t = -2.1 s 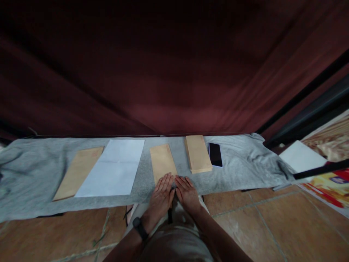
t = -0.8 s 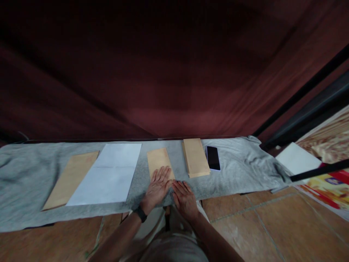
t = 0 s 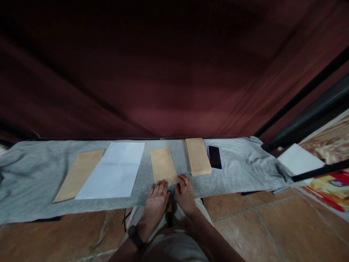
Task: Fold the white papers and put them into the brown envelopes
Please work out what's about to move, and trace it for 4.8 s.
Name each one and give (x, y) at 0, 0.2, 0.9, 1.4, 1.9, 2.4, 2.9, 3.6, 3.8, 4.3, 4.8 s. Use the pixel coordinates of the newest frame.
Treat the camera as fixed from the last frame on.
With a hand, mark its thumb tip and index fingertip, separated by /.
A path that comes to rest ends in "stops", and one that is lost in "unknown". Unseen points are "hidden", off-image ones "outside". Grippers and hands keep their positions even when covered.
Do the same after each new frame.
left hand: (166, 193)/(168, 183) (168, 186)/(169, 180) (166, 181)/(166, 186) (166, 200)/(166, 185) (165, 203)/(164, 186) (165, 204)/(162, 186) (158, 202)/(163, 185) (160, 203)/(158, 186) (160, 202)/(154, 187) (157, 188)/(152, 183) (166, 180)/(161, 182)
right hand: (179, 186)/(176, 178) (180, 182)/(175, 176) (168, 193)/(162, 183) (169, 196)/(164, 186) (168, 198)/(165, 187) (175, 194)/(172, 184) (166, 200)/(163, 188) (174, 194)/(171, 184) (175, 193)/(173, 183) (167, 197)/(165, 186) (172, 185)/(169, 176)

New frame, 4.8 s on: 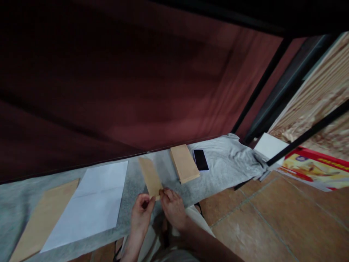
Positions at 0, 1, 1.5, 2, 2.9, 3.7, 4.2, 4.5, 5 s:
brown envelope: (151, 177) (185, 162) stops
white sheet of paper: (92, 202) (92, 202) (92, 202) (92, 202) (108, 204) (149, 186) stops
left hand: (154, 196)/(150, 200) (170, 205)/(170, 204) (170, 206)/(171, 205) (150, 206)/(151, 199) (131, 218)/(139, 205) (134, 209)/(130, 201) (151, 191)/(150, 181) (151, 182)/(149, 173) (124, 203)/(121, 192)
right hand: (163, 199)/(158, 191) (190, 177)/(191, 182) (186, 179)/(188, 182) (184, 180)/(185, 186) (170, 191)/(169, 194) unknown

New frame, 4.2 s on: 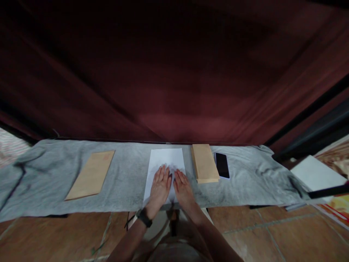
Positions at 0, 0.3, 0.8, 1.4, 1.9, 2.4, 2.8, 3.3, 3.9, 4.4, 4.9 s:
white sheet of paper: (166, 175) (166, 175) (166, 175) (165, 178) (167, 181) (166, 182) (165, 173) (166, 168) stops
left hand: (168, 179)/(169, 169) (169, 170)/(168, 162) (144, 181)/(143, 171) (142, 208)/(158, 195) (143, 208)/(155, 201) (146, 197)/(150, 196) (148, 184)/(149, 187) (150, 170)/(150, 174) (151, 167)/(148, 169) (151, 167)/(148, 168) (167, 167)/(167, 159)
right hand: (176, 183)/(173, 173) (173, 186)/(172, 175) (182, 190)/(183, 179) (179, 203)/(177, 190) (194, 203)/(181, 196) (187, 195)/(180, 192) (183, 179)/(181, 181) (182, 170)/(184, 172) (182, 165)/(184, 161) (167, 172)/(169, 163) (169, 169)/(169, 163)

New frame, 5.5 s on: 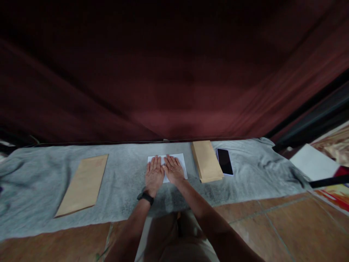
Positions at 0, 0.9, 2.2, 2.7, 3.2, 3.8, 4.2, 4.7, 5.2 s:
white sheet of paper: (166, 168) (166, 168) (165, 168) (165, 168) (164, 165) (163, 172) (165, 179) stops
left hand: (161, 168)/(159, 158) (164, 168)/(162, 158) (153, 173)/(149, 162) (149, 178)/(146, 172) (150, 172)/(146, 175) (175, 185)/(179, 182) (181, 189)/(183, 181) (165, 180)/(166, 168) (152, 182)/(149, 170)
right hand: (164, 167)/(164, 159) (176, 166)/(179, 157) (176, 168)/(179, 159) (179, 169)/(181, 160) (180, 168)/(181, 160) (188, 167)/(185, 162) (183, 170)/(182, 162) (168, 178)/(167, 169) (176, 177)/(177, 166)

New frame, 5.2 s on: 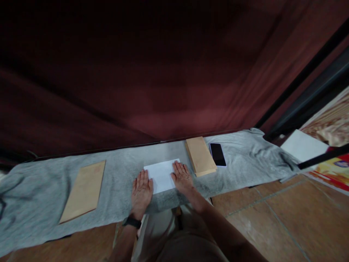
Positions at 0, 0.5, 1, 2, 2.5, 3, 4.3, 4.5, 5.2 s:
left hand: (150, 182)/(146, 171) (164, 179)/(162, 168) (157, 184)/(154, 172) (144, 188)/(142, 179) (165, 195)/(168, 180) (155, 205)/(167, 191) (151, 195)/(151, 197) (150, 189)/(152, 190) (151, 179)/(150, 183)
right hand: (173, 175)/(173, 164) (169, 175)/(168, 166) (176, 176)/(176, 166) (176, 176)/(176, 177) (175, 183)/(177, 183) (186, 193)/(184, 183) (178, 185)/(177, 190) (178, 181)/(176, 185) (177, 175)/(179, 177)

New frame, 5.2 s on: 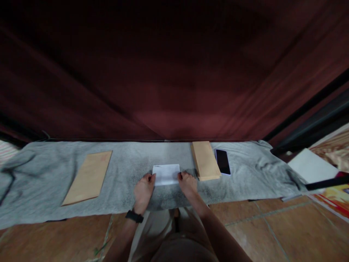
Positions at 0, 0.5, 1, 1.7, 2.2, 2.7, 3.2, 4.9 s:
left hand: (154, 176)/(152, 179) (155, 174)/(152, 177) (155, 174)/(152, 176) (163, 177)/(160, 167) (159, 178)/(155, 168) (157, 179)/(155, 169) (152, 180)/(150, 170) (167, 184)/(164, 175)
right hand: (180, 175)/(180, 178) (180, 172)/(181, 171) (167, 179)/(168, 170) (168, 179)/(169, 169) (177, 177)/(178, 167) (161, 178)/(162, 168) (175, 174)/(175, 164) (179, 175)/(180, 167)

